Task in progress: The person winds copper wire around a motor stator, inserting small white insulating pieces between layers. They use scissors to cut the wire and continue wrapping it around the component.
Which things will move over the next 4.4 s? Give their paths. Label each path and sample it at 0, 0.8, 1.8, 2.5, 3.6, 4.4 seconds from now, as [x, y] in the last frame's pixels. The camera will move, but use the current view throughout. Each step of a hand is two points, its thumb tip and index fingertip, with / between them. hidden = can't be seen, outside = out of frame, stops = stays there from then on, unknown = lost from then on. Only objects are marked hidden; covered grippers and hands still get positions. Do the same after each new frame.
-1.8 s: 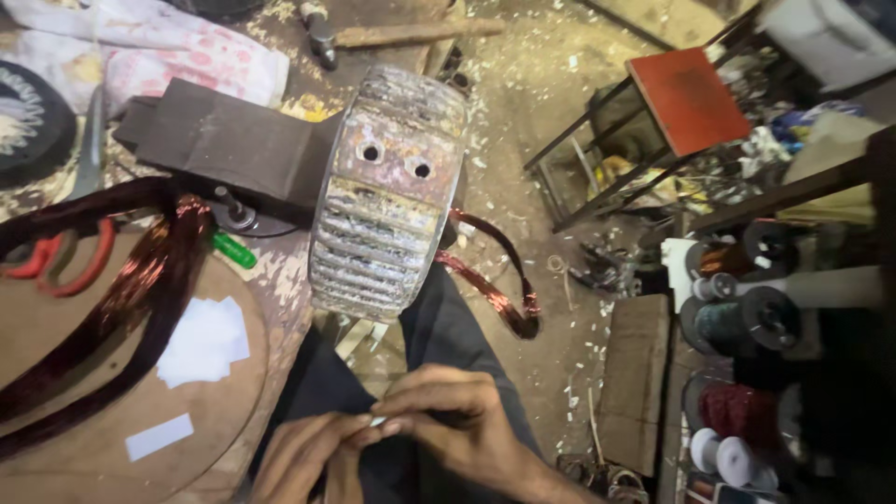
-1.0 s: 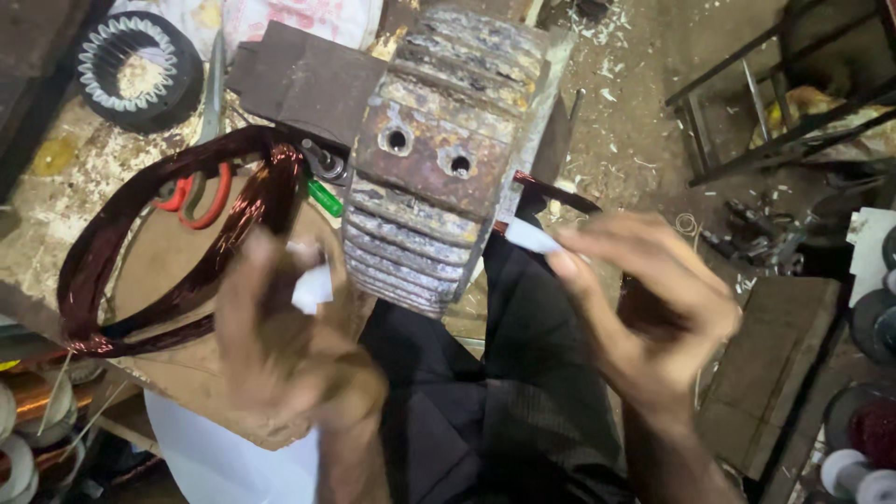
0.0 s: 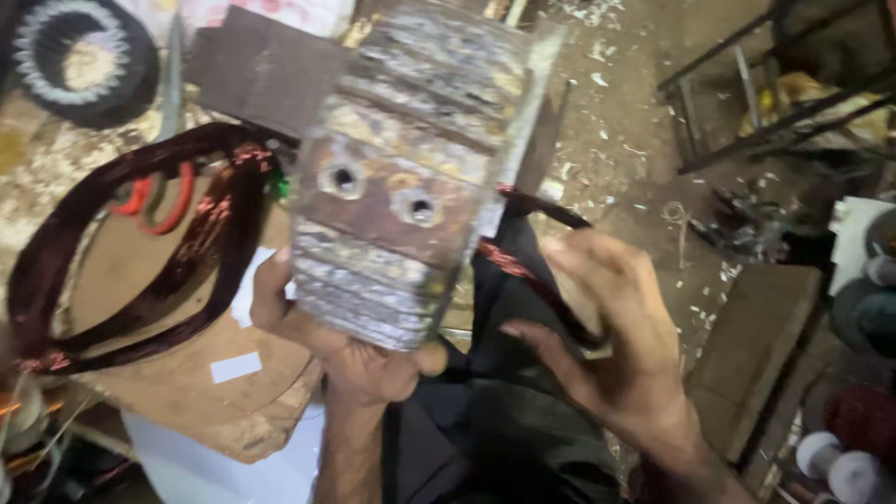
ribbed metal motor stator housing: [406, 175] [377, 156] [423, 142] [414, 167] [423, 247] [409, 191]
small copper wire coil: [539, 259] [569, 257] [608, 207] [619, 214] [568, 234] [531, 235]
left hand: [415, 338]/[291, 267] [438, 341]/[442, 317] [469, 232]/[383, 207] [329, 202]/[341, 187] [281, 196]/[310, 172] [326, 246]/[334, 216]
right hand: [531, 336]/[568, 269] [597, 352]/[611, 328] [541, 257]/[587, 159] [546, 282]/[492, 218] [494, 311]/[492, 267] [513, 230]/[546, 184]

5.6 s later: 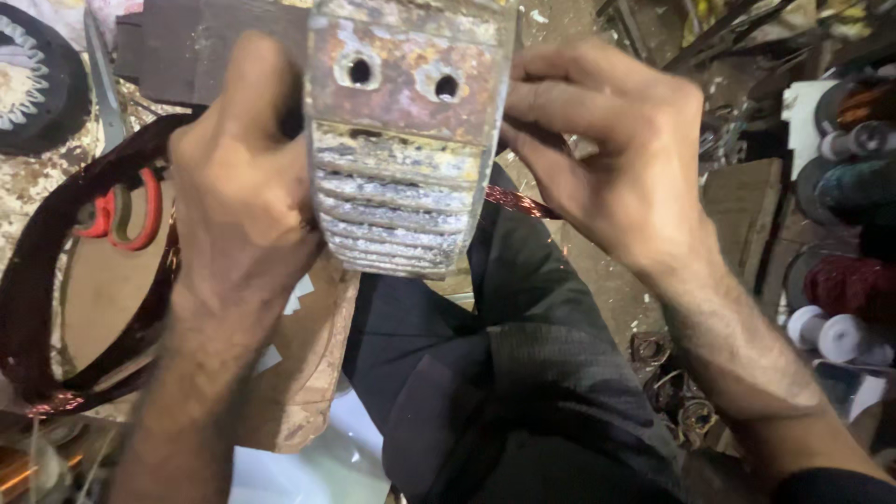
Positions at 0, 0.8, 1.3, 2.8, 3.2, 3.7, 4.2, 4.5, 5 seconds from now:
ribbed metal motor stator housing: [406, 105] [342, 126] [354, 127] [274, 145] [282, 140] [282, 148] [316, 147] [353, 125] [353, 126]
small copper wire coil: [525, 196] [501, 190] [512, 177] [499, 179] [501, 179] [504, 172] [492, 173] [528, 156] [528, 153]
left hand: [346, 116]/[344, 113] [280, 73]/[270, 68] [320, 123]/[332, 118] [422, 258]/[375, 214] [418, 184]/[393, 169] [427, 185]/[412, 173] [439, 178]/[430, 161] [426, 171]/[443, 172] [429, 172]/[445, 178]
right hand: [501, 122]/[503, 89] [489, 108]/[497, 82] [466, 151]/[452, 18] [611, 278]/[616, 261] [664, 233]/[644, 205] [651, 170]/[663, 135] [568, 190]/[573, 190] [632, 136]/[629, 137] [672, 124]/[707, 84]

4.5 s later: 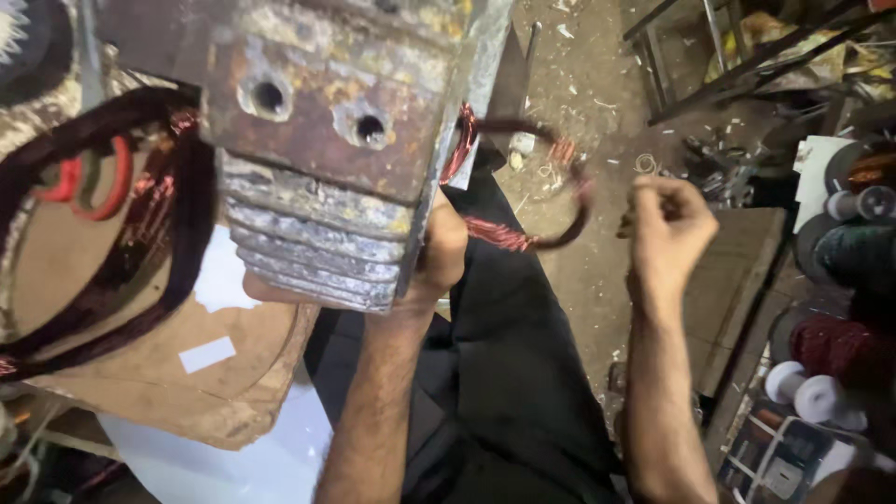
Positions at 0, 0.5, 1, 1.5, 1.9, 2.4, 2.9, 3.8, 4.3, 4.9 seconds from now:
ribbed metal motor stator housing: [336, 126] [338, 125] [324, 136] [315, 143] [412, 159] [473, 136] [413, 118] [388, 138] [384, 141] [334, 156]
small copper wire coil: [518, 182] [520, 178] [512, 186] [503, 222] [560, 247] [631, 189] [528, 168] hidden hidden [466, 168]
left hand: [409, 184]/[424, 188] [413, 184]/[428, 193] [415, 193]/[411, 170] [427, 194]/[407, 172] [436, 228]/[403, 213] [422, 201]/[354, 205] [289, 174]/[343, 158] [309, 162]/[323, 139] [284, 183]/[278, 168] [314, 195]/[304, 188]
right hand: [631, 175]/[629, 174] [671, 170]/[713, 136] [665, 189]/[601, 73] [560, 284]/[566, 269] [681, 247]/[597, 230] [584, 240]/[615, 126] [440, 169]/[466, 109] [479, 183]/[491, 142] [478, 205]/[477, 191] [426, 224]/[442, 184]

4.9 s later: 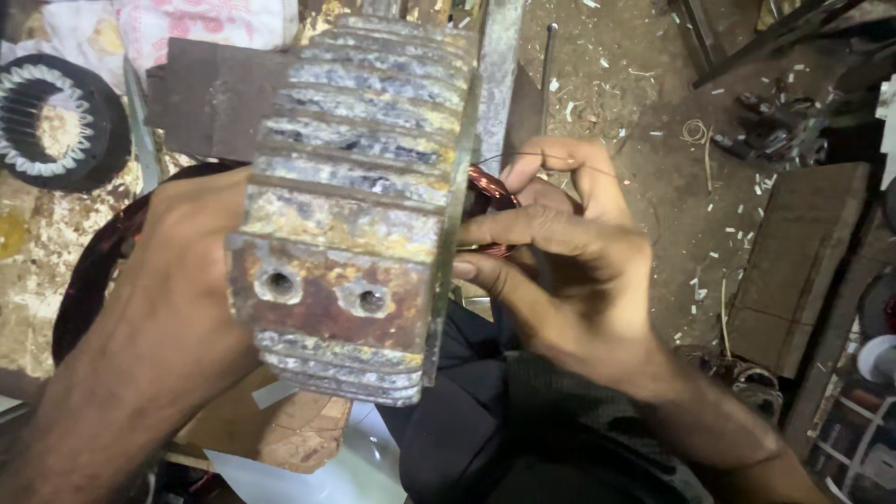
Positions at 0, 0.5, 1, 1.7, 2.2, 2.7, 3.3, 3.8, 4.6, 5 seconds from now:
ribbed metal motor stator housing: [357, 217] [371, 215] [377, 215] [376, 210] [393, 202] [385, 201] [388, 193] [378, 243] stops
small copper wire coil: [487, 207] [495, 213] [499, 208] hidden hidden hidden hidden [290, 230] stops
white insulating paper strip: [273, 393] [273, 393] [273, 393] [273, 393] [273, 393] [273, 393] [273, 393] [273, 393] [430, 394] [445, 399]
left hand: [344, 251]/[335, 245] [374, 256]/[379, 241] [302, 259]/[306, 225] [335, 317]/[365, 269] [319, 270]/[319, 250] [286, 269]/[296, 277] [322, 227]/[338, 207] [250, 429]/[226, 425] [423, 409]/[407, 381] [421, 398]/[421, 394]
right hand: [452, 273]/[462, 235] [481, 259]/[495, 244] [479, 271]/[480, 243] [494, 290]/[493, 245] [490, 325]/[480, 292] [454, 267]/[514, 256] [471, 232]/[504, 223] [357, 393]/[319, 378] [449, 399]/[434, 378] [471, 396]/[451, 384]

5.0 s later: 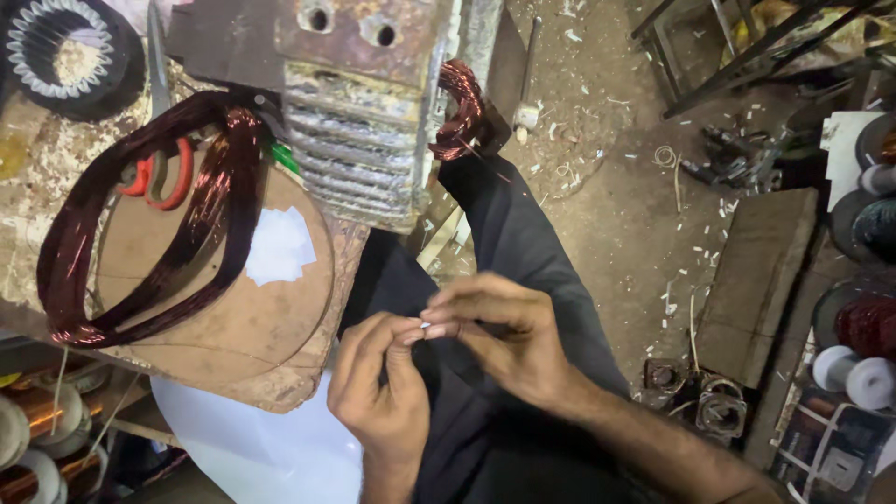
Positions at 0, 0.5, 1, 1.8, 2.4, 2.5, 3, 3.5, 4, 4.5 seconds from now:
white insulating paper strip: [426, 325] [425, 318] [393, 319] [212, 254] [179, 278] [173, 282] [141, 305] [277, 326] [359, 307] [359, 307]
red-handled scissors: [161, 133] [161, 133] [161, 133] [162, 106] [138, 148] [122, 188] [296, 215] [458, 350] [463, 339] [494, 353]
left hand: [404, 322]/[404, 316] [412, 330]/[410, 305] [383, 327]/[380, 309] [193, 269]/[181, 255] [204, 264]/[188, 250] [210, 266]/[195, 251] [139, 323]/[102, 309] [274, 335]/[262, 303] [368, 304]/[356, 280] [369, 313]/[359, 285]
right hand: [450, 326]/[433, 310] [450, 320]/[436, 298] [407, 318]/[388, 304] [171, 172]/[112, 164] [165, 238]/[69, 208] [170, 258]/[66, 239] [327, 238]/[305, 238] [442, 400]/[438, 353] [455, 412]/[461, 360] [504, 411]/[518, 383]

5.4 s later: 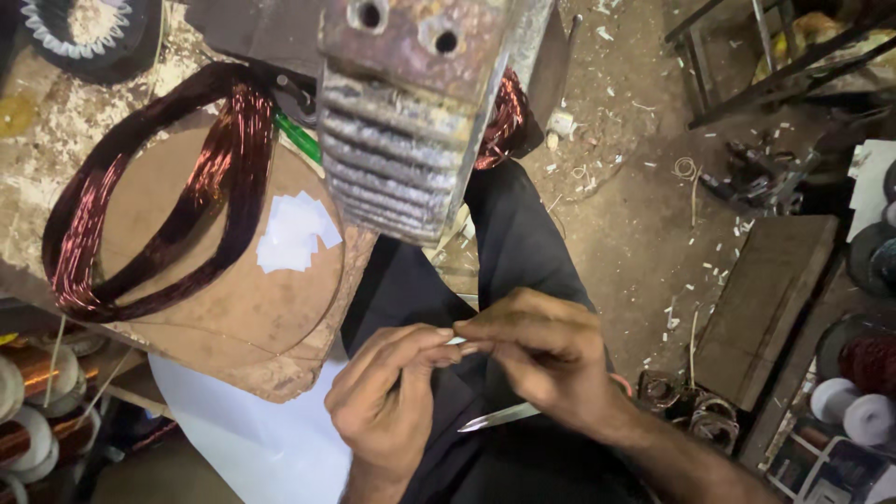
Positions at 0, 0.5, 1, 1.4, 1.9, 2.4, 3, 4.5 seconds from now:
ribbed metal motor stator housing: [413, 98] [413, 98] [448, 90] [440, 100] [435, 100] [448, 90] [438, 82] [444, 64]
left hand: [427, 341]/[436, 330] [312, 131]/[267, 64] [366, 127]/[358, 90] [369, 152]/[358, 92] [370, 155]/[357, 90] [381, 141]/[368, 104] [368, 149]/[353, 94] [421, 102]/[445, 64]
right hand: [493, 343]/[467, 325] [528, 202]/[529, 163] [538, 215]/[533, 209] [517, 219]/[511, 192] [494, 205]/[501, 175] [521, 203]/[522, 181] [514, 203]/[516, 175] [534, 131]/[543, 76]

